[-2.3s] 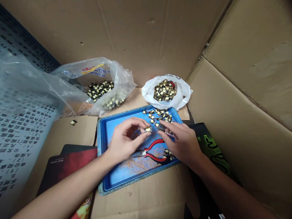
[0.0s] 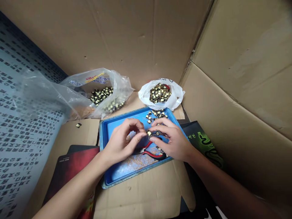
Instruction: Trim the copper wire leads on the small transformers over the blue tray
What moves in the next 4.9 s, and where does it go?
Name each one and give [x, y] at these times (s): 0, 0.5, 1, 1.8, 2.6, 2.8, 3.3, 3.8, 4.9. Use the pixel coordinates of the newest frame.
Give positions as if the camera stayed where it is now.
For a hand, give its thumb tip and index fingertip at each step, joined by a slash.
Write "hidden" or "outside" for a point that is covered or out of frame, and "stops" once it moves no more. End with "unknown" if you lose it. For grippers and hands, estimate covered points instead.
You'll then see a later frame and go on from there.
red-handled needle-nose pliers: [150, 151] [150, 151] [150, 151] [150, 151] [150, 151] [150, 151] [150, 151] [154, 134] [154, 131]
pink thread snips with black blades: [159, 134] [161, 135] [159, 139] [162, 136] [163, 133] [162, 134] [156, 122] stops
small yellow and black transformer: [149, 133] [148, 134] [149, 140] [151, 143] [149, 138] [149, 140] [137, 124] [132, 121] [139, 128]
left hand: [144, 136]/[142, 130] [145, 135]/[139, 126] [152, 141]/[146, 150] [152, 143]/[147, 153] [149, 139]/[146, 149] [151, 141]/[148, 150] [138, 125]/[140, 134] [133, 123]/[137, 129] [140, 130]/[143, 135]
right hand: [152, 138]/[149, 132] [151, 136]/[153, 141] [150, 140]/[154, 146] [152, 141]/[158, 147] [151, 139]/[155, 142] [150, 137]/[154, 143] [149, 150]/[147, 137] [154, 140]/[153, 135] [155, 132]/[150, 133]

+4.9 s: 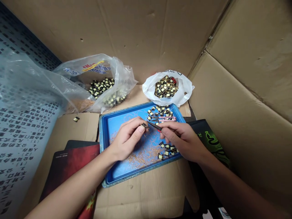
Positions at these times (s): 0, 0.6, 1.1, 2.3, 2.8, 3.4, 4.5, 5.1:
red-handled needle-nose pliers: [162, 130] [165, 127] [165, 128] [170, 126] [163, 140] hidden [165, 141] [165, 141]
small yellow and black transformer: [144, 125] [142, 125] [144, 129] [137, 129] [150, 135] [156, 130] [155, 132] [156, 142]
left hand: [145, 128]/[147, 133] [142, 127]/[144, 133] [144, 132]/[146, 137] [140, 134]/[141, 139] [153, 135]/[149, 144] [154, 138]/[158, 130] [154, 136]/[156, 133] [159, 145]/[156, 148]
right hand: [162, 130]/[155, 131] [161, 129]/[154, 126] [164, 127]/[156, 125] [165, 126]/[161, 121] [154, 137]/[147, 133] [157, 132]/[160, 134] [158, 135]/[157, 119] [156, 145]/[152, 141]

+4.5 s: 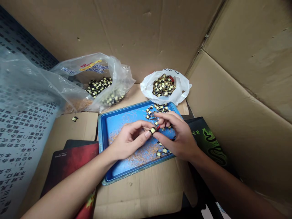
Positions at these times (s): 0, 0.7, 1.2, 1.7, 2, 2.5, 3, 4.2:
small yellow and black transformer: [153, 130] [154, 139] [154, 142] [154, 142] [157, 135] [161, 126] [154, 130] [152, 129]
left hand: [151, 134]/[154, 131] [156, 142]/[153, 146] [155, 144]/[154, 144] [155, 146]/[153, 144] [149, 134]/[155, 123] [144, 133]/[149, 116] [154, 138]/[157, 117] [155, 131]/[159, 131]
right hand: [155, 132]/[154, 117] [154, 142]/[149, 139] [158, 143]/[156, 142] [160, 140]/[154, 138] [162, 133]/[159, 134] [165, 125]/[163, 125] [160, 130]/[155, 131] [157, 128]/[154, 128]

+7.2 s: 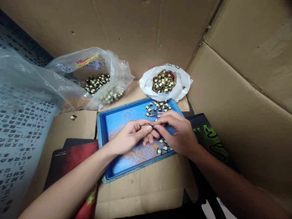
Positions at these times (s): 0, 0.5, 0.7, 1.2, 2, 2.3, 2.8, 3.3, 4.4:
red-handled needle-nose pliers: [160, 132] [160, 132] [160, 132] [159, 131] [164, 116] [162, 121] [163, 122] [166, 119] [166, 120]
small yellow and black transformer: [151, 125] [147, 121] [148, 118] [144, 117] [137, 114] [137, 114] [139, 115] [141, 116] [142, 118]
left hand: [156, 128]/[159, 133] [152, 123]/[155, 125] [154, 119]/[157, 121] [147, 118]/[152, 117] [142, 114]/[145, 115] [143, 115]/[146, 115] [143, 115]/[147, 116] [145, 117]/[149, 119] [146, 117]/[150, 120]
right hand: [158, 125]/[155, 126] [164, 122]/[162, 124] [165, 124]/[164, 121] [158, 132]/[156, 127] [161, 121]/[160, 113] [159, 124]/[157, 116] [160, 125]/[156, 117] [165, 119]/[162, 113] [162, 124]/[158, 116]

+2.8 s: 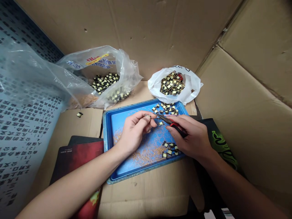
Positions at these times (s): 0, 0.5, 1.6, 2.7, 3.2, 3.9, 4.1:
small yellow and black transformer: [148, 116] [149, 117] [150, 119] [150, 119] [151, 119] [154, 120] [155, 119]
left hand: [152, 117]/[156, 118] [154, 118]/[157, 121] [155, 118]/[158, 122] [154, 119]/[159, 120] [155, 118]/[160, 121] [157, 120]/[164, 122] [159, 121]/[167, 118]
right hand: [169, 127]/[165, 119] [173, 122]/[171, 115] [171, 126]/[167, 118] stops

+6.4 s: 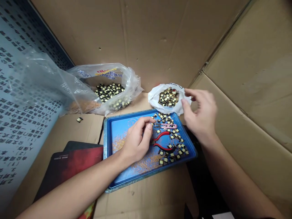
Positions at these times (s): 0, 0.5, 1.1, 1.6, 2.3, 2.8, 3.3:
small yellow and black transformer: hidden [158, 127] [161, 131] stops
left hand: [152, 126]/[154, 122] [150, 123]/[151, 121] [158, 126]/[163, 129] [164, 132]/[162, 126] [162, 136]/[159, 134] [160, 137]/[159, 136] [159, 137]/[160, 134]
right hand: [185, 104]/[184, 96] [161, 130]/[160, 131] [169, 136]/[162, 137] [168, 132]/[166, 125] [165, 134]/[163, 125] [163, 133]/[163, 130] [165, 132]/[161, 130]

